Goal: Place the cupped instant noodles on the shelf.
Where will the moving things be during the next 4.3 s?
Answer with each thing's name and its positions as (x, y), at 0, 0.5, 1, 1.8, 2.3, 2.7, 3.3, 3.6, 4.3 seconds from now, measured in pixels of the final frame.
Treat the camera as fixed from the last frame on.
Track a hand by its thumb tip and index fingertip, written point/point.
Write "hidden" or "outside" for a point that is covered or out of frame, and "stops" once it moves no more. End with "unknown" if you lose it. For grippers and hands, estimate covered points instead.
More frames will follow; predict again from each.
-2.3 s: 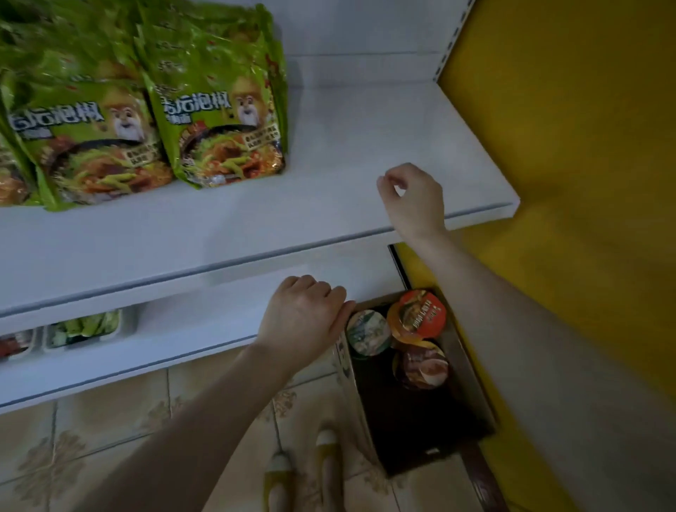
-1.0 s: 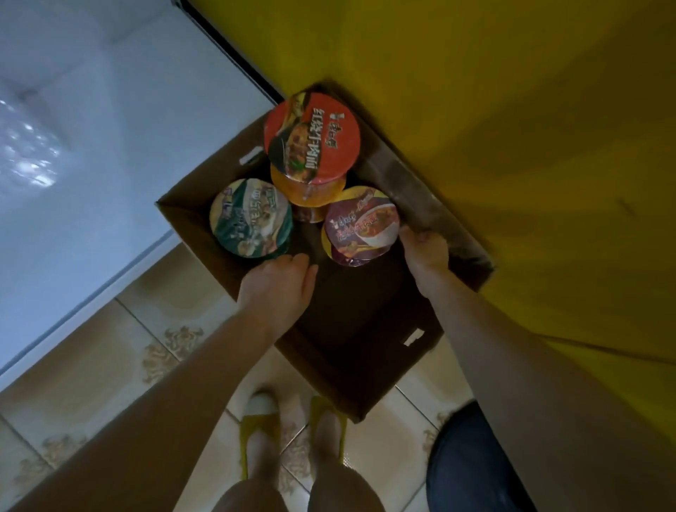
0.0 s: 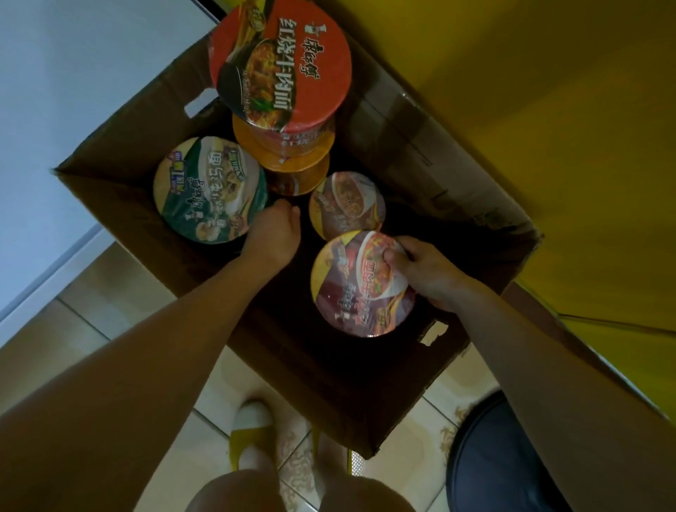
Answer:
purple noodle cup: (363, 284) (355, 309) (348, 311) (392, 387) hidden hidden hidden hidden hidden
purple noodle cup: (348, 206) (347, 208) (354, 212) (398, 184) hidden hidden hidden hidden hidden
left hand: (295, 201)/(287, 215) (331, 210)/(316, 213) (331, 208)/(331, 210) (356, 168)/(355, 165) unknown
right hand: (384, 248)/(375, 246) (372, 270)/(362, 266) (366, 270)/(355, 265) (442, 311)/(412, 292) unknown

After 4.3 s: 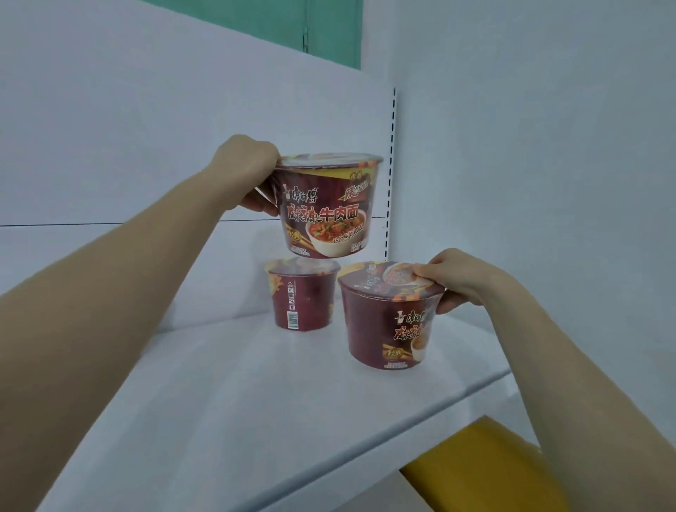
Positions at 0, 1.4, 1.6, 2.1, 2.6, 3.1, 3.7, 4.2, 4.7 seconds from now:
purple noodle cup: (390, 316) (370, 286) (371, 285) (371, 283) (371, 283) (371, 283) hidden hidden hidden
purple noodle cup: (327, 205) (334, 237) (335, 238) (336, 236) (336, 236) (336, 236) hidden hidden hidden
left hand: (268, 169)/(282, 187) (301, 213)/(308, 227) (302, 210)/(309, 226) (317, 189)/(303, 221) (424, 313)/(390, 323) outside outside outside outside
right hand: (412, 269)/(417, 287) (382, 261)/(381, 268) (381, 260)/(380, 268) (401, 241)/(403, 252) (436, 239)/(430, 249) (571, 506)/(563, 507) outside outside outside

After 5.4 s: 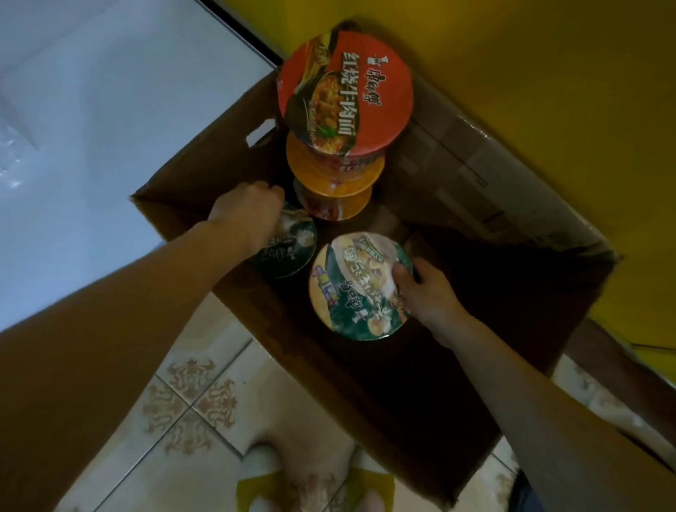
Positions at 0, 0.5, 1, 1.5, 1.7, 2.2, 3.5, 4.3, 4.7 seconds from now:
green noodle cup: (362, 286) (372, 308) (377, 311) (411, 324) (436, 343) hidden hidden hidden hidden
green noodle cup: (285, 243) (279, 244) (291, 261) (323, 259) (321, 263) (289, 235) hidden hidden hidden
left hand: (270, 214)/(270, 200) (289, 220)/(279, 201) (309, 230)/(307, 217) (323, 211)/(323, 207) (315, 203)/(317, 200) unknown
right hand: (396, 259)/(389, 259) (393, 274)/(388, 279) (395, 275)/(388, 277) (433, 279)/(421, 265) (461, 282)/(443, 267) unknown

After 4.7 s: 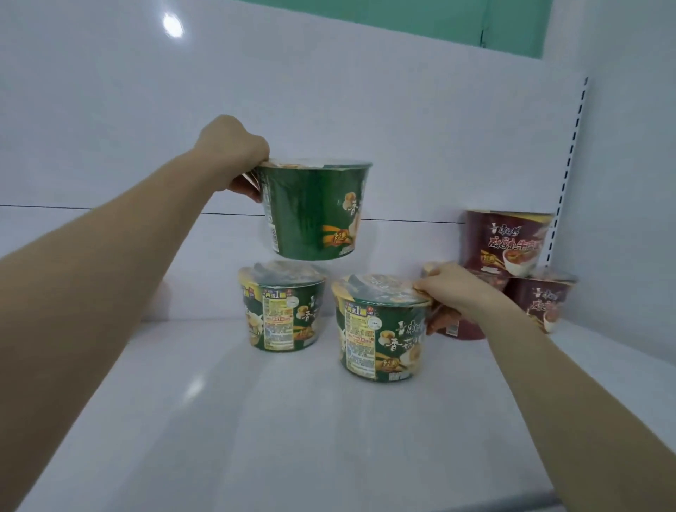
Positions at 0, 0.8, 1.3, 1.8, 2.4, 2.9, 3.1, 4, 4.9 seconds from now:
green noodle cup: (382, 327) (360, 306) stops
green noodle cup: (314, 209) (323, 236) (322, 239) stops
left hand: (252, 165)/(257, 166) (273, 197)/(277, 200) (272, 195)/(280, 203) (256, 171)/(260, 193) (411, 238)/(381, 259) outside outside outside outside
right hand: (420, 290)/(417, 299) (386, 272)/(387, 284) (386, 274)/(385, 286) (400, 258)/(400, 270) (477, 275)/(471, 281) outside outside outside outside

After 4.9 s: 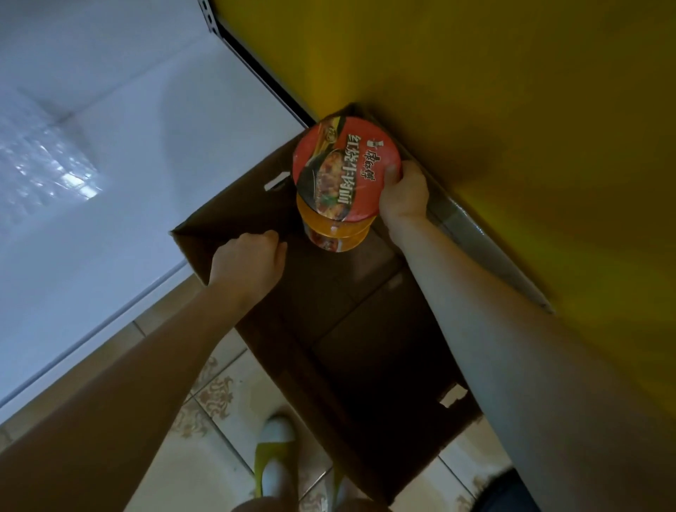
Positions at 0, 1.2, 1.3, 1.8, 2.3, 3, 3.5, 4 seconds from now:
red noodle cup: (345, 169) (376, 321) (377, 327) outside hidden hidden hidden hidden
orange noodle cup: (334, 224) (348, 201) (350, 188) hidden hidden hidden hidden hidden
left hand: (283, 236)/(275, 252) (297, 190)/(292, 192) (291, 178)/(287, 183) unknown
right hand: (393, 164)/(390, 167) (408, 282)/(410, 271) (414, 278)/(414, 272) unknown

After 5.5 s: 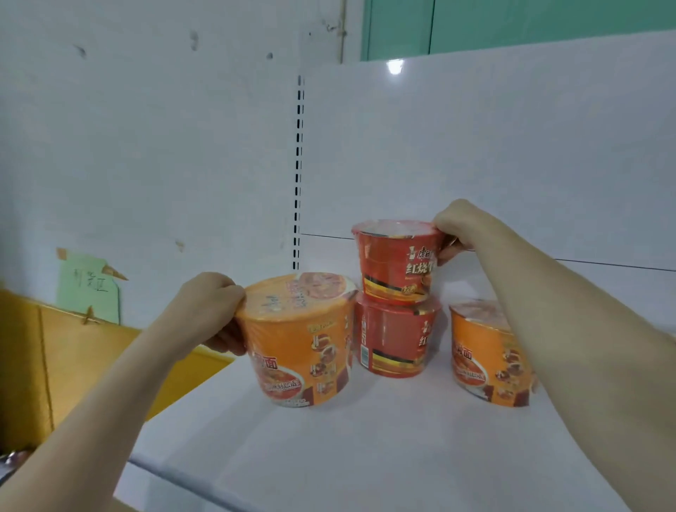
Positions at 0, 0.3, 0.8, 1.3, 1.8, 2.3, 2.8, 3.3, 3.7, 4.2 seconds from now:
orange noodle cup: (298, 339) (297, 336) (306, 333) (384, 331) (585, 338) (649, 411) (646, 417) (619, 389) (606, 377) (603, 373)
left hand: (235, 295)/(242, 313) (237, 293)/(244, 311) (244, 291)/(254, 307) (320, 276)/(328, 293) (493, 290)/(507, 319) (555, 345)/(572, 372) (564, 373)/(562, 394) (618, 508)/(572, 467) (619, 508)/(575, 469) (625, 511)/(575, 478)
right hand: (445, 238)/(437, 249) (446, 237)/(438, 249) (450, 223)/(449, 239) (509, 258)/(510, 279) (654, 498)/(637, 486) outside outside (639, 391)/(644, 350) (626, 381)/(629, 343) (623, 376)/(623, 336)

